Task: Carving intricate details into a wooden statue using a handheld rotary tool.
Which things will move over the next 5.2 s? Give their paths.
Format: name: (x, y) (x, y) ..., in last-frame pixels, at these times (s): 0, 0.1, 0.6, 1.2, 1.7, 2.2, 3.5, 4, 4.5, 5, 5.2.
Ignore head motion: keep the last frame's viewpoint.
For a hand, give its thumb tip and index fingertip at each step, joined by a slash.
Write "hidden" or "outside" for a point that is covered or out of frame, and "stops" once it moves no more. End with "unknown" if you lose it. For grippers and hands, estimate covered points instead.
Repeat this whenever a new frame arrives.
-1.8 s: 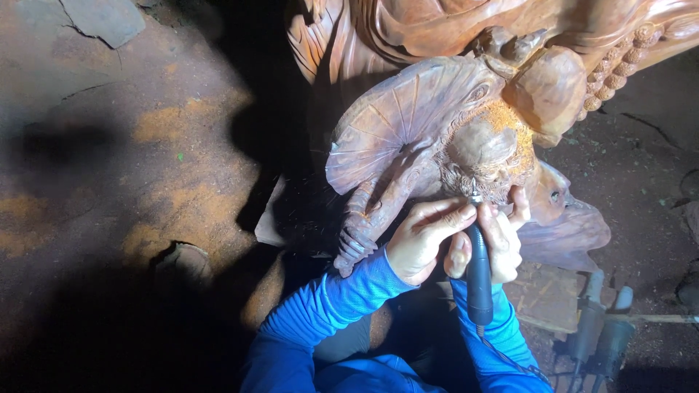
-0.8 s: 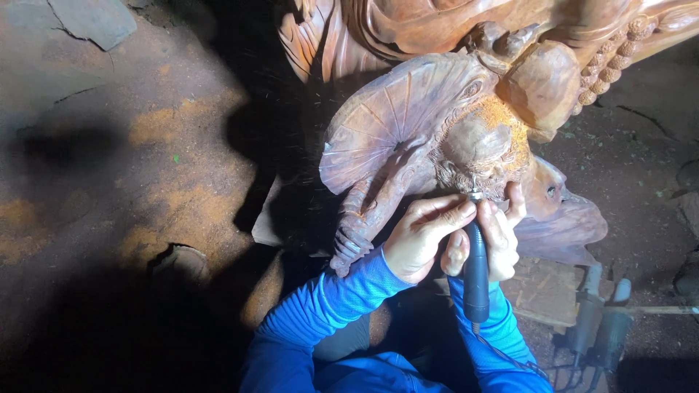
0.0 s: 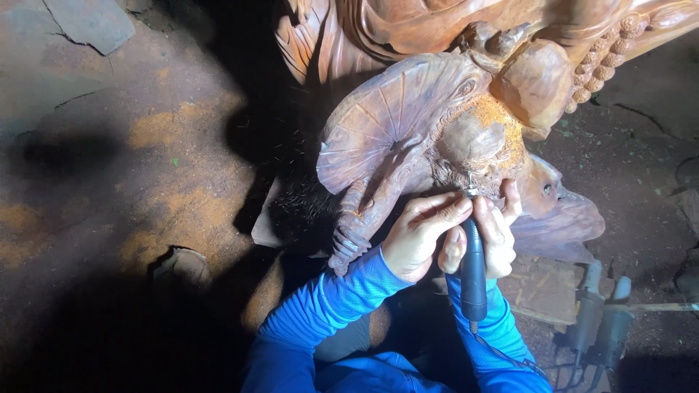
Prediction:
black handheld rotary carving tool: (472, 257) (473, 256) (476, 272) (467, 255) (467, 256) (466, 255) (481, 260) (502, 252) (507, 252) stops
left hand: (468, 193)/(475, 207) (471, 195)/(477, 209) (474, 216)/(478, 227) (466, 198)/(474, 205) (467, 197)/(476, 203) (464, 197)/(472, 202) (476, 202)/(481, 199) (478, 198)/(487, 198) (486, 200)/(494, 198) stops
right hand: (450, 231)/(477, 208) (450, 230)/(479, 207) (453, 253)/(473, 221) (449, 230)/(475, 202) (447, 232)/(474, 204) (446, 226)/(470, 199) (457, 241)/(477, 205) (470, 229)/(479, 192) (477, 230)/(483, 191) stops

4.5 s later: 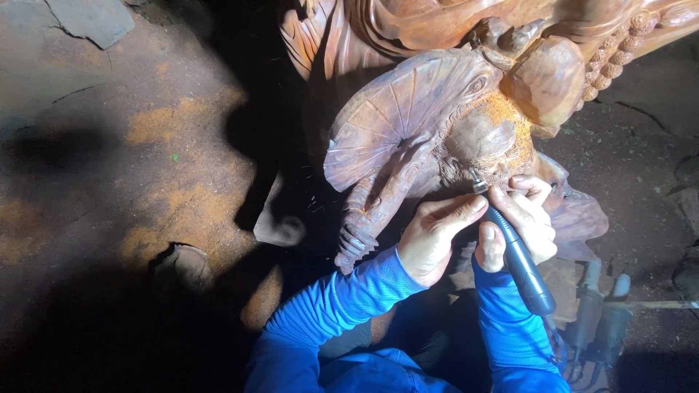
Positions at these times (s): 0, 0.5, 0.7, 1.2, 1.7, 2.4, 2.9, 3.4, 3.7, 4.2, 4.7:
black handheld rotary carving tool: (513, 250) (514, 251) (515, 252) (510, 253) (512, 255) (515, 257) (523, 262) (523, 258) (522, 282) (485, 262) (456, 272)
left hand: (492, 198)/(500, 195) (491, 199)/(500, 195) (494, 201)/(501, 196) (494, 198)/(503, 196) (494, 202)/(504, 200) (498, 202)/(507, 201) (501, 204)/(512, 203) (503, 200)/(512, 200) (487, 212)/(500, 222) (465, 196)/(479, 210) (469, 219)/(493, 213)
right hand: (483, 227)/(490, 188) (483, 228)/(488, 191) (484, 230)/(490, 191) (481, 231)/(490, 193) (484, 231)/(492, 195) (486, 232)/(494, 197) (494, 237)/(501, 197) (497, 234)/(503, 196) (478, 238)/(492, 211) (458, 210)/(466, 194) (464, 279)/(472, 239)

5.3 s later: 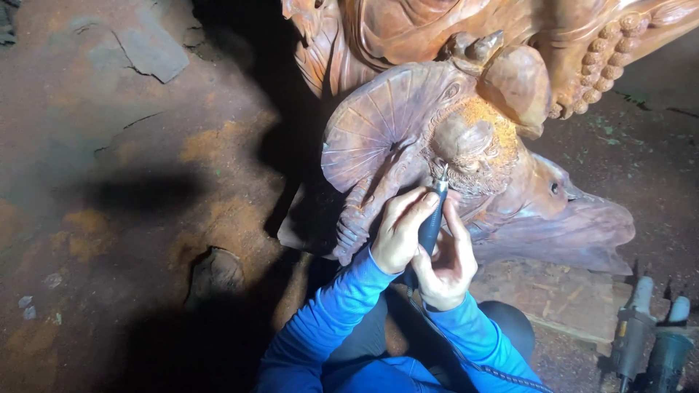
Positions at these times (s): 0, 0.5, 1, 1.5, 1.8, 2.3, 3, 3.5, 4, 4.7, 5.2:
black handheld rotary carving tool: (428, 229) (429, 230) (432, 231) (475, 251) (506, 267) (493, 236) (493, 238) (495, 240) (501, 242) (493, 241) (485, 244)
left hand: (438, 185)/(447, 210) (439, 181)/(445, 207) (444, 185)/(447, 210) (473, 209)/(480, 220) (472, 218)/(494, 224) (464, 190)/(478, 190) (467, 188)/(478, 190) (471, 191)/(484, 192) (473, 198)/(482, 195) (473, 192)/(483, 189) (466, 196)/(476, 195)
right hand: (416, 246)/(454, 206) (417, 244)/(455, 207) (421, 245)/(457, 206) (473, 273)/(480, 224) (487, 267)/(504, 242) (469, 236)/(474, 207) (468, 233)/(473, 206) (473, 235)/(476, 209) (480, 239)/(483, 212) (472, 235)/(476, 209) (466, 243)/(472, 215)

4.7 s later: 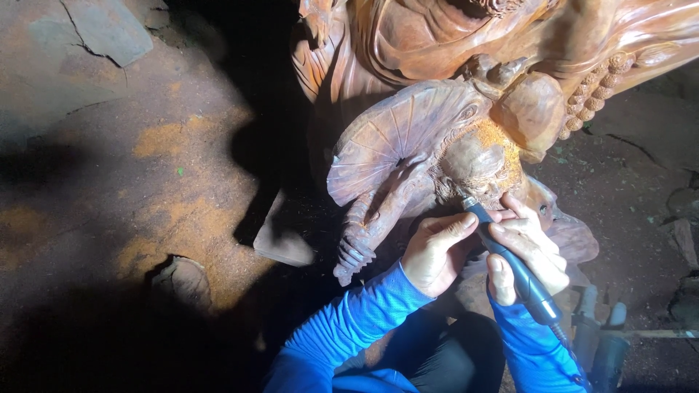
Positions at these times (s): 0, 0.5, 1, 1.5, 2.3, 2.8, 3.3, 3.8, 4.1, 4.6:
black handheld rotary carving tool: (510, 262) (500, 265) (453, 262) (458, 261) (472, 262) (507, 269) (512, 265) (527, 311) (512, 299) (499, 298)
left hand: (489, 212)/(500, 210) (480, 215)/(491, 215) (454, 203)/(463, 214) (463, 201)/(469, 213) (474, 212)/(483, 219) (492, 224)/(497, 217) (495, 218)/(500, 212) (493, 262)/(515, 252) (472, 243)/(500, 231) (469, 235)/(491, 234)
right hand: (490, 256)/(491, 229) (481, 263)/(486, 234) (429, 252)/(447, 232) (434, 252)/(451, 231) (450, 258)/(467, 232) (487, 274)/(493, 236) (490, 263)/(497, 231) (493, 292)/(507, 272) (476, 267)/(484, 237) (466, 246)/(478, 227)

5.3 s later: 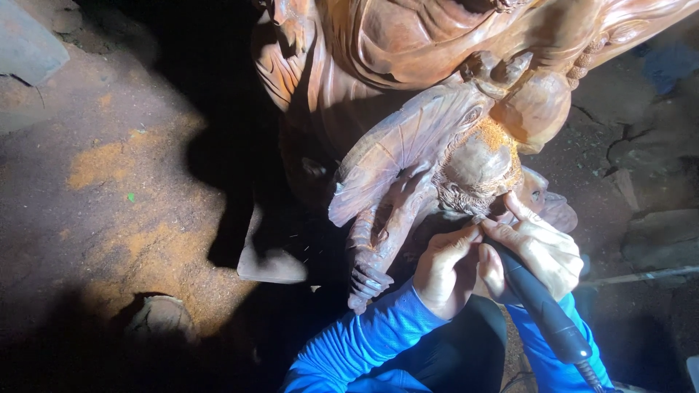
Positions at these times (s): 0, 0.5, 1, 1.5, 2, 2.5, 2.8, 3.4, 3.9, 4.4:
black handheld rotary carving tool: (530, 289) (532, 289) (530, 289) (533, 289) (533, 307) (512, 290) (510, 289) (515, 293) (527, 301) (524, 297)
left hand: (477, 228)/(491, 235) (472, 232)/(491, 240) (476, 228)/(500, 230) (474, 235)/(486, 247) (496, 246)/(507, 253) (480, 229)/(482, 244) (480, 233)/(488, 243) (483, 235)/(491, 242) (505, 237)/(516, 246) (497, 235)/(496, 252)
right hand: (488, 244)/(490, 225) (486, 248)/(485, 223) (488, 243)/(489, 222) (487, 245)/(489, 223) (502, 270)/(510, 240) (487, 248)/(494, 224) (481, 253)/(488, 228) (491, 260)/(500, 235) (492, 270)/(507, 241) (502, 253)/(513, 230)

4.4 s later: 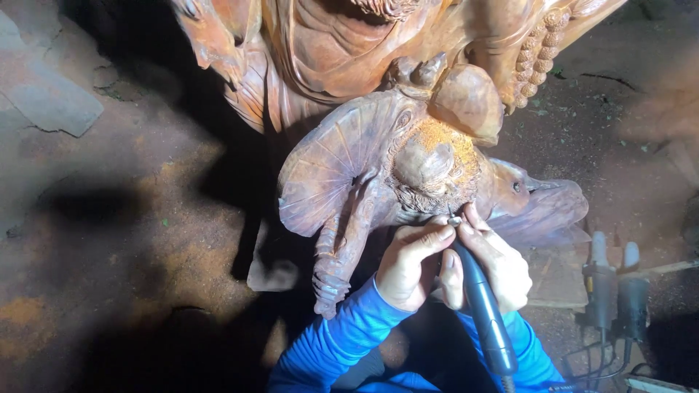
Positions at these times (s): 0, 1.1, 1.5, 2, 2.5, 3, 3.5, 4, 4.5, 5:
black handheld rotary carving tool: (479, 295) (476, 283) (476, 282) (474, 286) (473, 285) (470, 284) stops
left hand: (453, 232)/(452, 249) (454, 217)/(448, 238) (454, 216)/(449, 234) (448, 222)/(452, 233) (449, 221)/(448, 237) (449, 215)/(448, 233) (447, 218)/(443, 238) (446, 219)/(441, 240) (448, 224)/(447, 234) (444, 224)/(447, 231)
right hand: (453, 251)/(465, 226) (449, 233)/(466, 208) (453, 230)/(466, 207) (450, 232)/(462, 214) (449, 233)/(461, 213) (444, 234)/(458, 213) (442, 235)/(458, 213) (443, 236)/(455, 214) stops

